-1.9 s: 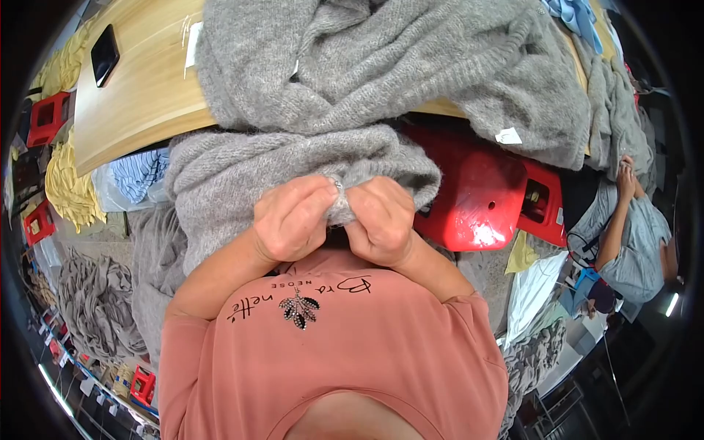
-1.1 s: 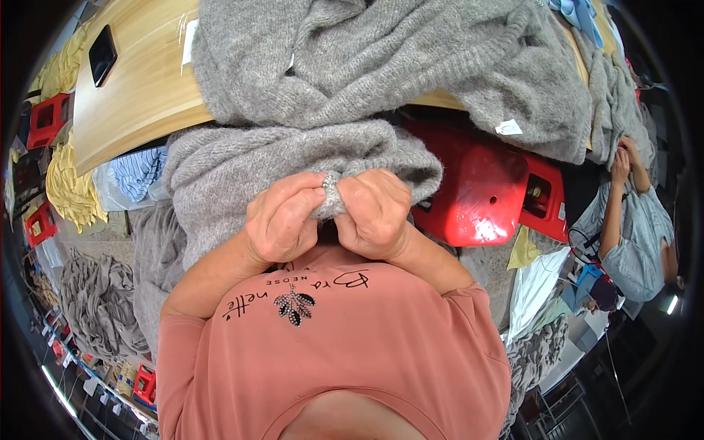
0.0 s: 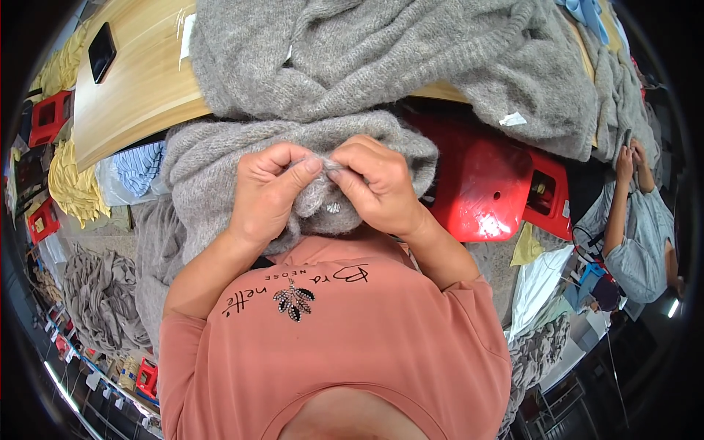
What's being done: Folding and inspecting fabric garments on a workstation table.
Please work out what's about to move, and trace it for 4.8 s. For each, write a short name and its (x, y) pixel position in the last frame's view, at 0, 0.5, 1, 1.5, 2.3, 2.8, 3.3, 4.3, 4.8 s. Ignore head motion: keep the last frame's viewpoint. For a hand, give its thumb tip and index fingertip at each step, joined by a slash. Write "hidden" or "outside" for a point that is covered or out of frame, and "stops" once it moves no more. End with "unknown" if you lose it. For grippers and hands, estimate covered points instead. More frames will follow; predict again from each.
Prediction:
gray knit cardigan: (292, 148) (290, 148) (291, 145) (293, 148) (311, 180) (314, 185) (291, 153) (290, 150) (289, 157)
left hand: (318, 165)/(318, 161) (332, 190)/(335, 180) (324, 185)/(325, 184) (324, 185)/(322, 184) (325, 161)/(330, 164) (327, 163)/(329, 160) (330, 180)/(334, 175) (312, 176)/(318, 170) (315, 184)/(330, 177)
right hand: (334, 179)/(333, 162) (345, 157)/(336, 160) (337, 177)/(338, 179) (338, 178)/(336, 172) (345, 203)/(343, 192) (341, 219)/(335, 210) (345, 192)/(345, 185) (352, 183)/(339, 168) (353, 184)/(341, 172)

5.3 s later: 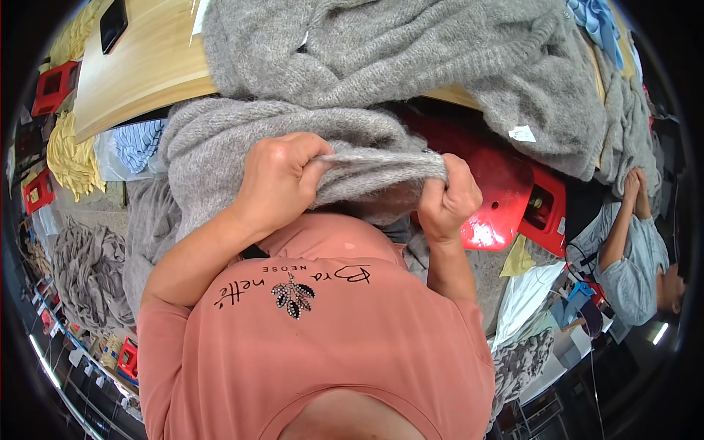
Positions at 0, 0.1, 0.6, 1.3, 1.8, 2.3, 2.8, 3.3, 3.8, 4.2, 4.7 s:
gray knit cardigan: (303, 132) (302, 132) (306, 141) (294, 174) (294, 181) (315, 143) (300, 129) (291, 126) (278, 136) (274, 140) (267, 136)
left hand: (321, 162)/(324, 154) (323, 164)/(323, 158) (319, 165)/(313, 163) (316, 142)/(312, 141) (322, 165)/(320, 167) (317, 164)/(313, 168) (317, 170)/(320, 164) (315, 159)/(316, 156) (310, 162)/(312, 161) (306, 162)/(308, 158) (282, 175)/(287, 166)
right hand: (437, 168)/(433, 155) (432, 168)/(433, 153) (342, 174)/(343, 174) (329, 201)/(324, 191) (331, 185)/(323, 178) (326, 188)/(318, 174) (331, 173)/(330, 167) (351, 165)/(335, 141) (341, 180)/(328, 160) (338, 174)/(330, 157) (428, 188)/(422, 162)

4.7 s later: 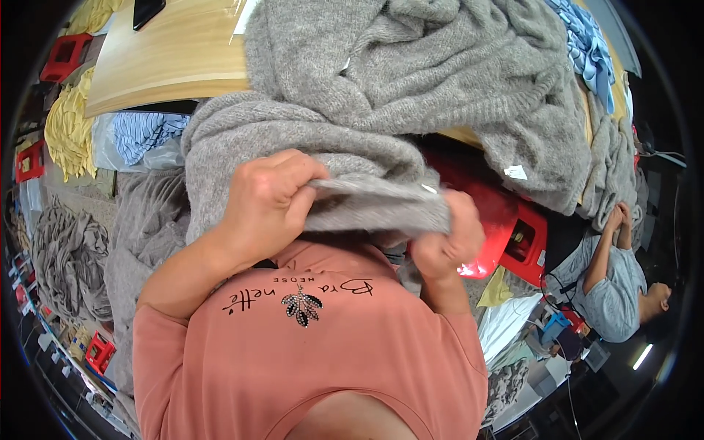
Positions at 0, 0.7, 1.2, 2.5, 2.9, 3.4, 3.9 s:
gray knit cardigan: (303, 148) (321, 142) (319, 180) (395, 191) (405, 212) (413, 223) (375, 191)
left hand: (311, 187)/(318, 180) (361, 189)/(353, 188) (345, 153)/(343, 151) (330, 190)/(336, 185) (345, 207)/(353, 206) (381, 227)/(392, 235) (369, 229)/(369, 215)
right hand: (438, 214)/(437, 191) (369, 187)/(371, 186) (347, 208)/(342, 198) (348, 200)/(347, 192) (363, 229)/(363, 225) (383, 254)/(388, 259) (421, 237)/(437, 221)

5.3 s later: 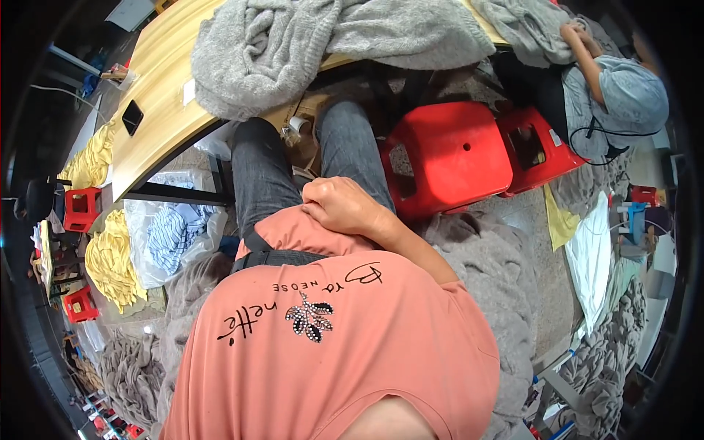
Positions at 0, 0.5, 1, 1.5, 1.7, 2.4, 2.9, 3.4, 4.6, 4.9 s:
gray knit cardigan: (262, 53) (262, 53) (268, 33) outside outside (125, 53) (117, 121) (282, 94) (313, 152) (298, 112)
gray knit cardigan with white tag: (407, 31) (407, 31) (407, 31) (407, 31) (407, 31) (359, 2) (367, 11) stops
left hand: (103, 236)/(104, 203) (80, 210)/(80, 186) (231, 61)/(231, 45) (293, 11)/outside outside unknown
right hand: (307, 207)/(316, 204) (314, 170)/(317, 161) (295, 95)/(293, 92) (256, 139)/(264, 97) (252, 161)/(248, 128) (341, 60)/(350, 43) (235, 196)/(209, 180) (379, 19)/(379, 12) (384, 137)/(375, 148) (376, 104)/(370, 109)

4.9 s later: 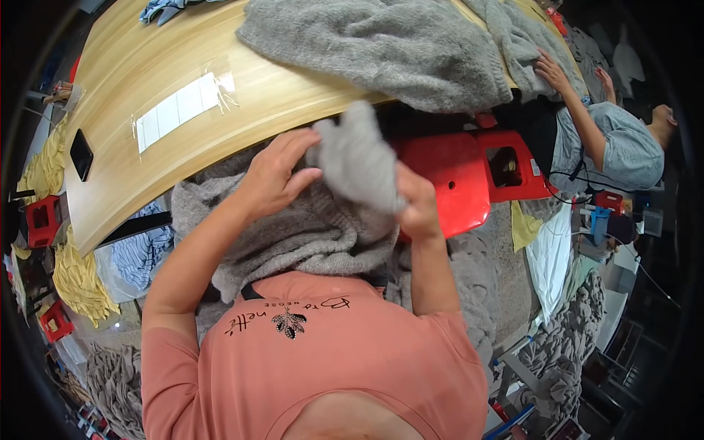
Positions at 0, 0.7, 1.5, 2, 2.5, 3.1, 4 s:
gray knit cardigan: (303, 214) (313, 212) (269, 178) (285, 215) (280, 216) (285, 211) (253, 204)
left hand: (315, 177)/(316, 140) (275, 180)/(284, 164) unknown
right hand: (387, 192)/(378, 191) (427, 183)/(426, 176) (484, 216)/(493, 224) (396, 264)/(385, 257) (351, 279)/(346, 276) (360, 158)/(364, 144) (391, 215)/(376, 202)

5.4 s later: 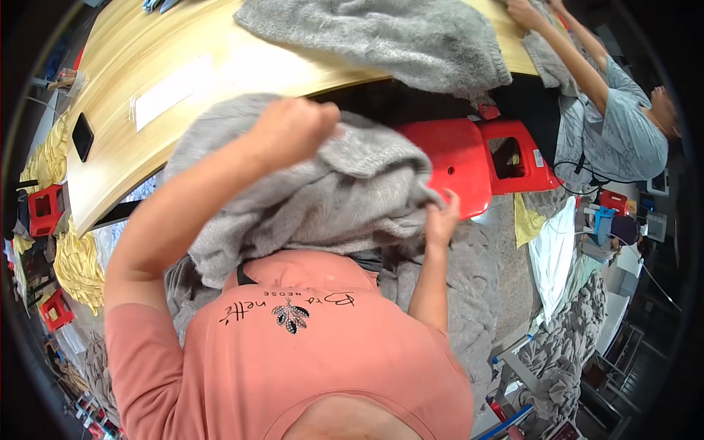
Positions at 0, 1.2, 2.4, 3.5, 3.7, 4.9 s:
gray knit cardigan: (308, 187) (276, 174) (285, 189) (267, 172) stops
left hand: (319, 125)/(317, 124) (343, 193)/(343, 193) (325, 164)/(328, 153) (317, 190)/(321, 186) (307, 188)/(315, 181) (328, 189)/(327, 187)
right hand: (433, 199)/(444, 184) (352, 189)/(345, 189) (367, 219)/(366, 204) (338, 197)/(334, 188) (336, 192)/(331, 180) (339, 183)/(340, 181)

